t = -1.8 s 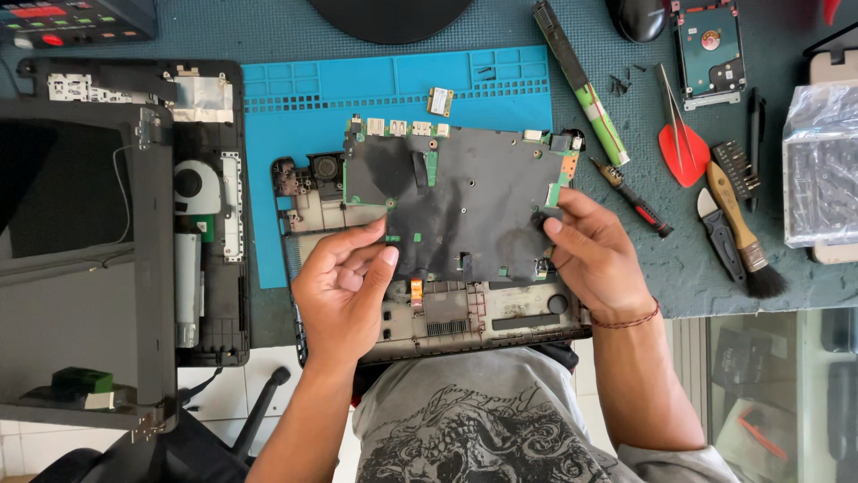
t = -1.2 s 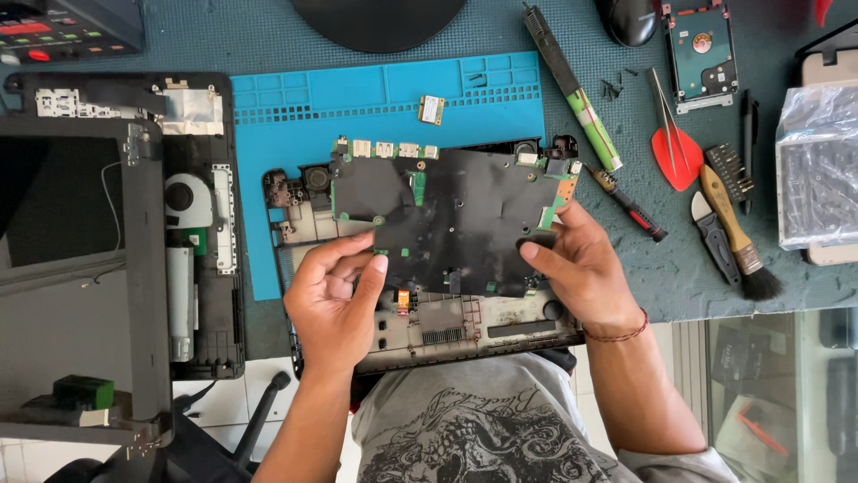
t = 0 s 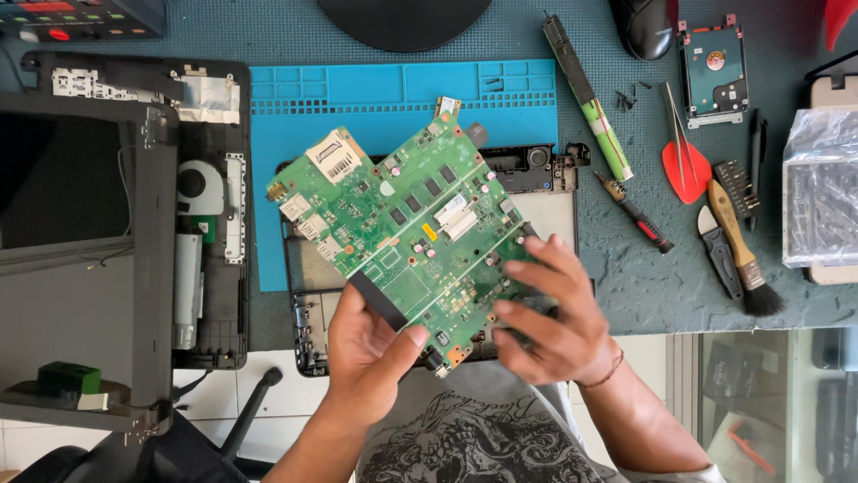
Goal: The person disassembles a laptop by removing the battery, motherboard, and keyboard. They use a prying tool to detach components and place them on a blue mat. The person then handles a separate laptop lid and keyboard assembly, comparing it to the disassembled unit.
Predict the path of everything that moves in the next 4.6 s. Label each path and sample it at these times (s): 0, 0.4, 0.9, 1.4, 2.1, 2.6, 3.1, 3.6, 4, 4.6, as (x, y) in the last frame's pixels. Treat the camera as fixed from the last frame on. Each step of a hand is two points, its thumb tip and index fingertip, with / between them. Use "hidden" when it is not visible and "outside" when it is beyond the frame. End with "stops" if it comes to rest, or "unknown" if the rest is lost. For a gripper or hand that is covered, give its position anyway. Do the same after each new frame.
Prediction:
green laptop motherboard: (413, 235) (440, 250) (414, 257) (265, 250) (169, 293) (190, 245) (39, 283) (116, 277) stops
ASUS laptop screen lid: (74, 262) (74, 262) (74, 262) (74, 262) (98, 267) outside outside outside (225, 169) (422, 166)
left hand: (423, 334)/(404, 302) (434, 342)/(426, 272) (353, 364)/(301, 276) (90, 446)/(67, 440) (149, 430)/(139, 417) outside outside outside/(26, 482) (174, 425)/(174, 394) (287, 330)/(297, 280)
right hand: (496, 338)/(499, 315) (536, 283)/(541, 232) (520, 267)/(519, 221) (400, 255)/(399, 209) (329, 267)/(324, 213) (340, 237)/(338, 189) (179, 240)/(178, 211) (205, 234)/(200, 198) (555, 78)/(495, 69) (621, 207)/(626, 182)

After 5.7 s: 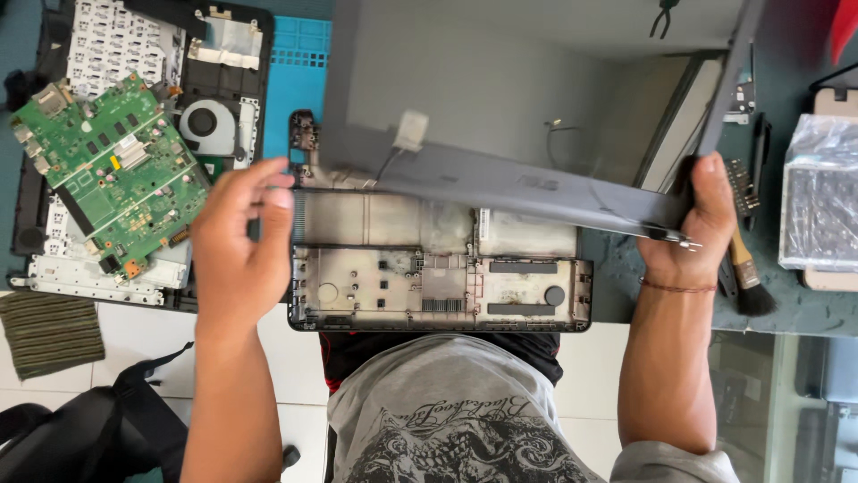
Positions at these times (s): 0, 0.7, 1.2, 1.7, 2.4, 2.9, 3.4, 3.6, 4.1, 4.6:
green laptop motherboard: (117, 174) (117, 174) (117, 174) (117, 174) (117, 174) (82, 177) (74, 177) (86, 176) (305, 236) (355, 241)
ASUS laptop screen lid: (536, 83) (590, 83) (578, 69) (559, 73) (486, 104) (458, 73) (440, 66) (458, 65) (563, 47) (567, 64)
left hand: (280, 199)/(286, 171) (271, 208)/(258, 192) (267, 227)/(256, 231) (202, 227)/(80, 215) (217, 243)/(223, 214) (144, 218)/(53, 220) (105, 221)/(36, 234) (81, 232)/(34, 241) (291, 260)/(278, 248) (317, 237)/(303, 235)
right hand: (708, 168)/(696, 154) (723, 169)/(708, 133) (711, 165)/(694, 129) (703, 170)/(689, 130) (652, 167)/(661, 156) (582, 205)/(605, 170) (597, 161)/(593, 112) (615, 157)/(603, 111) (729, 187)/(722, 172) (716, 194)/(704, 143)

